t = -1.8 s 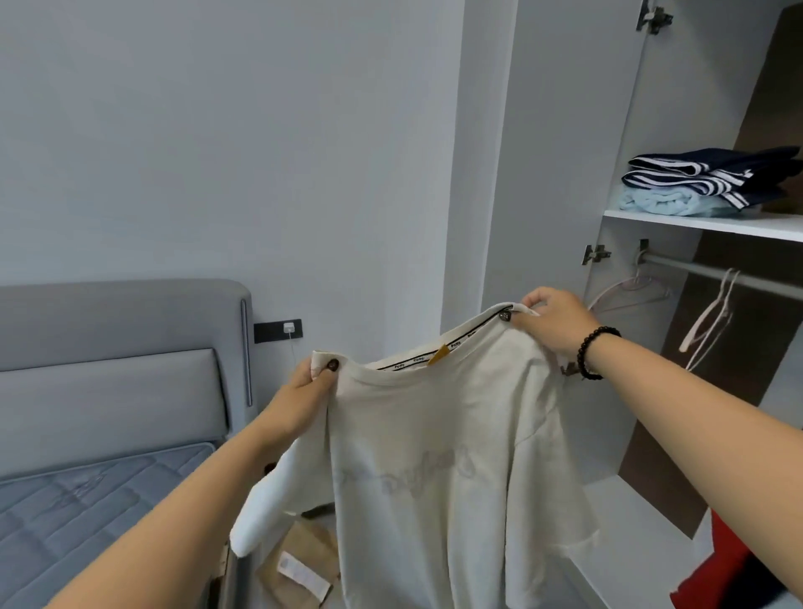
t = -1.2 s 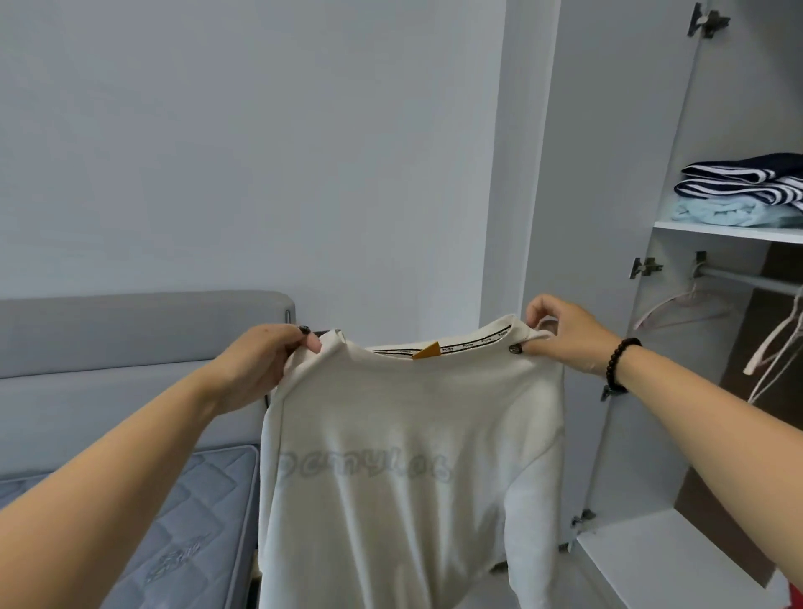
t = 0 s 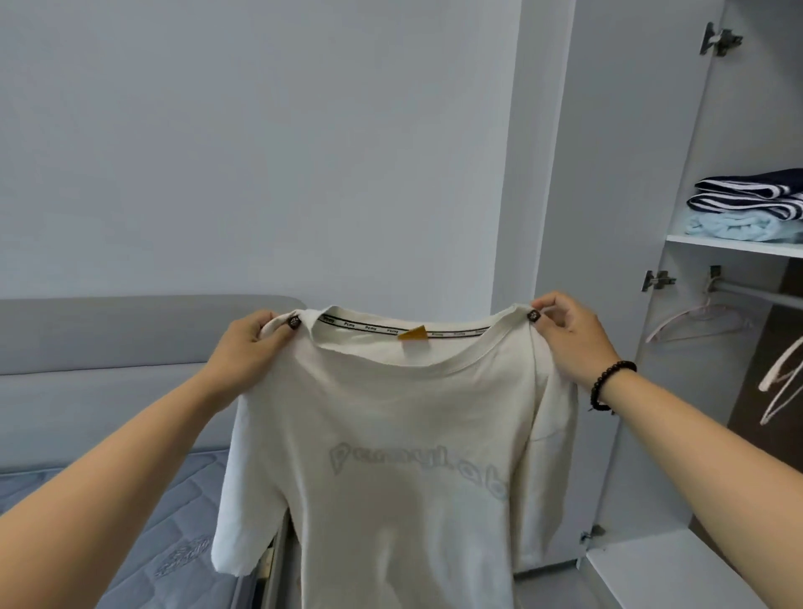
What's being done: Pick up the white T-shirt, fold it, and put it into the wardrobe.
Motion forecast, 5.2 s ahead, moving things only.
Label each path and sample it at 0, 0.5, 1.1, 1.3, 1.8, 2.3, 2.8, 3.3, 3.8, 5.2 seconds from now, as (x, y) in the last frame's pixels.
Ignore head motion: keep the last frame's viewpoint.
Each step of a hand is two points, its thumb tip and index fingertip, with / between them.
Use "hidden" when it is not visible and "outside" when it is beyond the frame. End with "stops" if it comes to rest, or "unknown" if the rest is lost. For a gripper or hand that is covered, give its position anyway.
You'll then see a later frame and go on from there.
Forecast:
white T-shirt: (404, 477) (307, 543) (105, 579) (104, 529) (140, 445) (171, 534) (163, 571) (153, 592) (133, 602) outside
left hand: (298, 321)/(290, 344) (173, 375)/(160, 384) outside outside (76, 388)/(58, 398) (140, 514)/(127, 502) outside outside outside outside
right hand: (532, 313)/(529, 316) (417, 383)/(436, 401) (241, 398)/(247, 414) (216, 390)/(224, 404) (191, 375)/(207, 376) (197, 494)/(199, 482) outside outside outside outside

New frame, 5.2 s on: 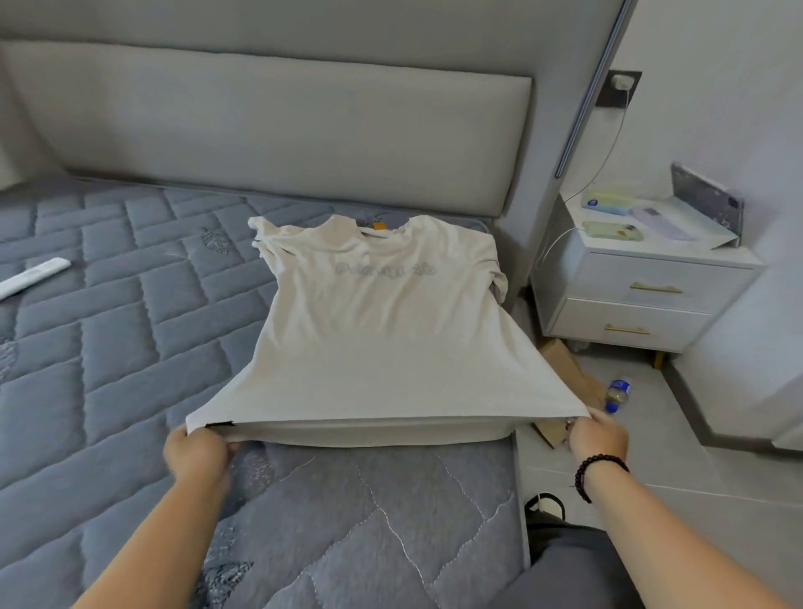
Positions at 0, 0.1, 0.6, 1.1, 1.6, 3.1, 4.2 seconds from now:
white T-shirt: (389, 333) (388, 328) (383, 335) (353, 406) (355, 414) (389, 315) (440, 331)
left hand: (216, 433)/(218, 415) (210, 417)/(208, 398) (163, 442)/(152, 439) (111, 541)/(114, 549) (138, 571)/(92, 565) (443, 310)/(434, 287) (499, 284)/(502, 287)
right hand: (579, 421)/(570, 410) (580, 409)/(565, 401) (612, 429)/(615, 422) (580, 533)/(567, 514) (574, 578)/(557, 572) (514, 321)/(507, 323) (515, 336)/(513, 333)

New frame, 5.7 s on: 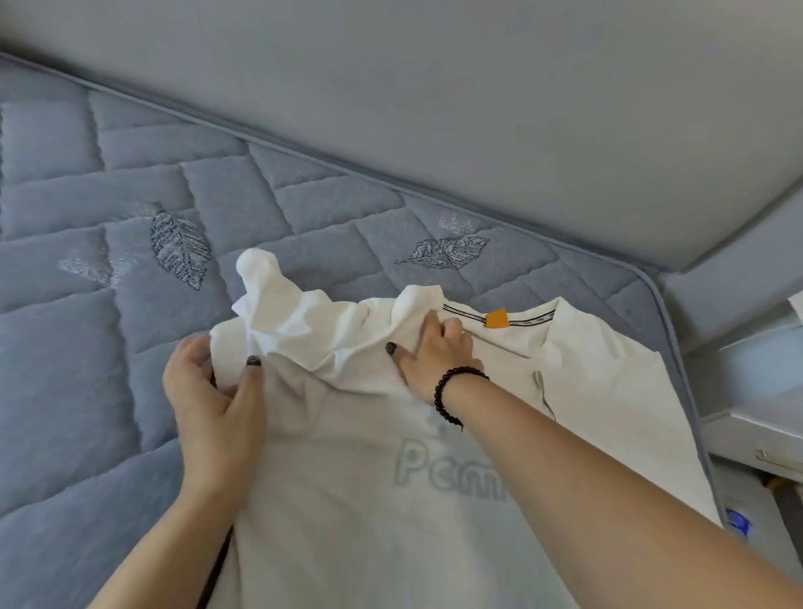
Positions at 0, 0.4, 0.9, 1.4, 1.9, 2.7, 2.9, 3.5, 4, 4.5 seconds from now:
white T-shirt: (427, 483) (400, 464) (367, 429) (354, 410) (324, 413) (349, 446) (334, 446) (350, 471) (450, 509) (486, 529)
left hand: (249, 357)/(224, 336) (248, 351)/(237, 327) (220, 350)/(192, 330) (236, 380)/(207, 410) (137, 379)/(115, 396) (174, 384)/(146, 394) (188, 409)/(155, 401) (250, 387)/(224, 324) (363, 468)/(381, 419) (361, 421)/(364, 355)
right hand: (391, 342)/(429, 311) (390, 310)/(393, 293) (266, 303)/(246, 302) (293, 237)/(282, 245) (208, 255)/(195, 259) (252, 276)/(247, 269) (186, 276)/(210, 271) (297, 244)/(304, 248) (473, 390)/(500, 343) (412, 459)/(419, 402)

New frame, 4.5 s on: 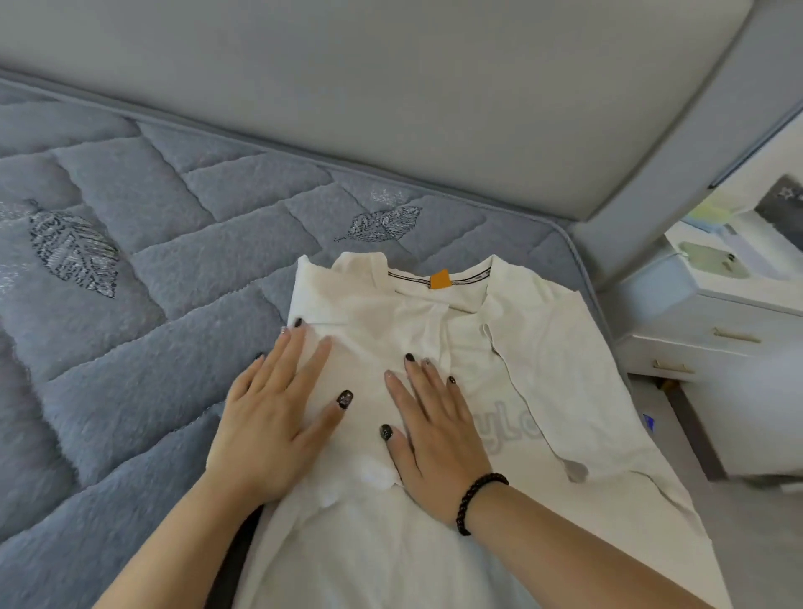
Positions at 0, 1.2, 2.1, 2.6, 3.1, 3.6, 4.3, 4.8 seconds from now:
white T-shirt: (470, 471) (469, 397) (570, 562) outside outside outside outside outside
left hand: (338, 398)/(326, 333) (369, 239)/(363, 242) outside outside outside outside outside outside
right hand: (391, 426)/(387, 371) (543, 251)/(536, 259) (676, 533)/(700, 535) outside/(653, 602) outside outside outside outside

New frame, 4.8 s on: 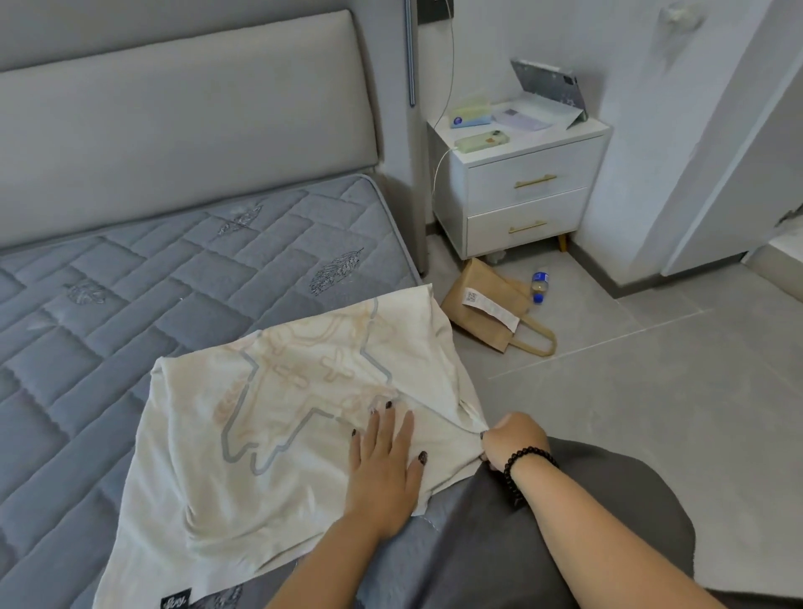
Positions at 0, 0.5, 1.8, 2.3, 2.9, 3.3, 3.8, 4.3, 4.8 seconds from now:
white T-shirt: (301, 433) (304, 436) (315, 439) (303, 434) (320, 414) (324, 410) (306, 427) (305, 436) (247, 461)
left hand: (416, 448)/(403, 404) (160, 536)/(164, 510) (140, 506)/(135, 514) (377, 349)/(373, 340) (456, 347)/(419, 311) (433, 332)/(420, 309) (398, 315)/(416, 314) (336, 294)/(345, 274) (163, 403)/(160, 410)
right hand: (492, 440)/(486, 448) (475, 437)/(481, 449) (480, 417)/(489, 438) (454, 380)/(456, 404) (463, 373)/(476, 385) (458, 373)/(456, 382) (452, 401)/(457, 402) (404, 395)/(410, 388) (170, 569)/(151, 538)

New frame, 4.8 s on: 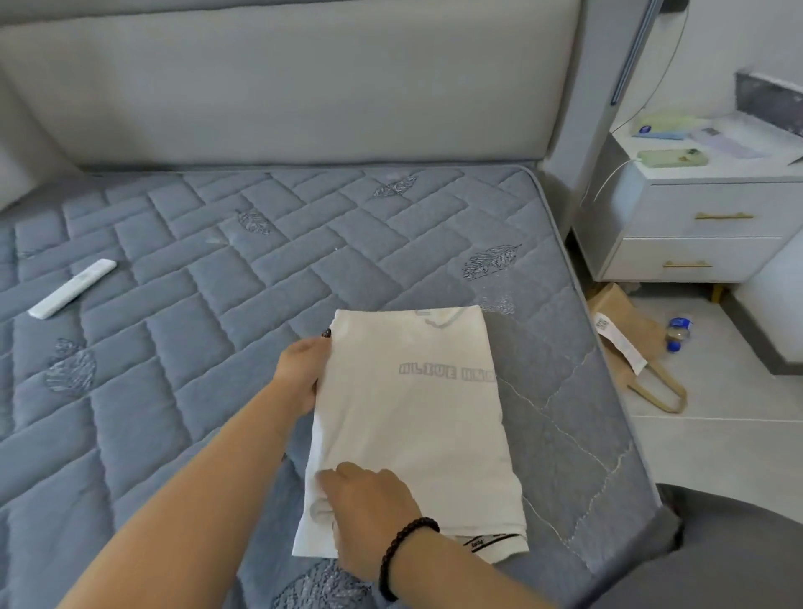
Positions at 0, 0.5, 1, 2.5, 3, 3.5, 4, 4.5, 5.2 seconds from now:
white T-shirt: (412, 429) (410, 433) (405, 444) (424, 452) (421, 448) (417, 454) (422, 465) (418, 461) (454, 481)
left hand: (337, 347)/(336, 353) (335, 431)/(326, 456) (315, 481)/(295, 519) (344, 325)/(344, 333) (402, 386)/(393, 355) (402, 424)/(364, 383) (377, 528)/(336, 470) outside/(402, 531) (370, 582)/(452, 551)
right hand: (344, 509)/(327, 473) (471, 543)/(466, 491) (491, 551)/(495, 545) (464, 323)/(459, 333) (430, 383)/(424, 361) (431, 450)/(447, 407) (437, 573)/(440, 481) (488, 582)/(443, 515) (580, 563)/(563, 566)

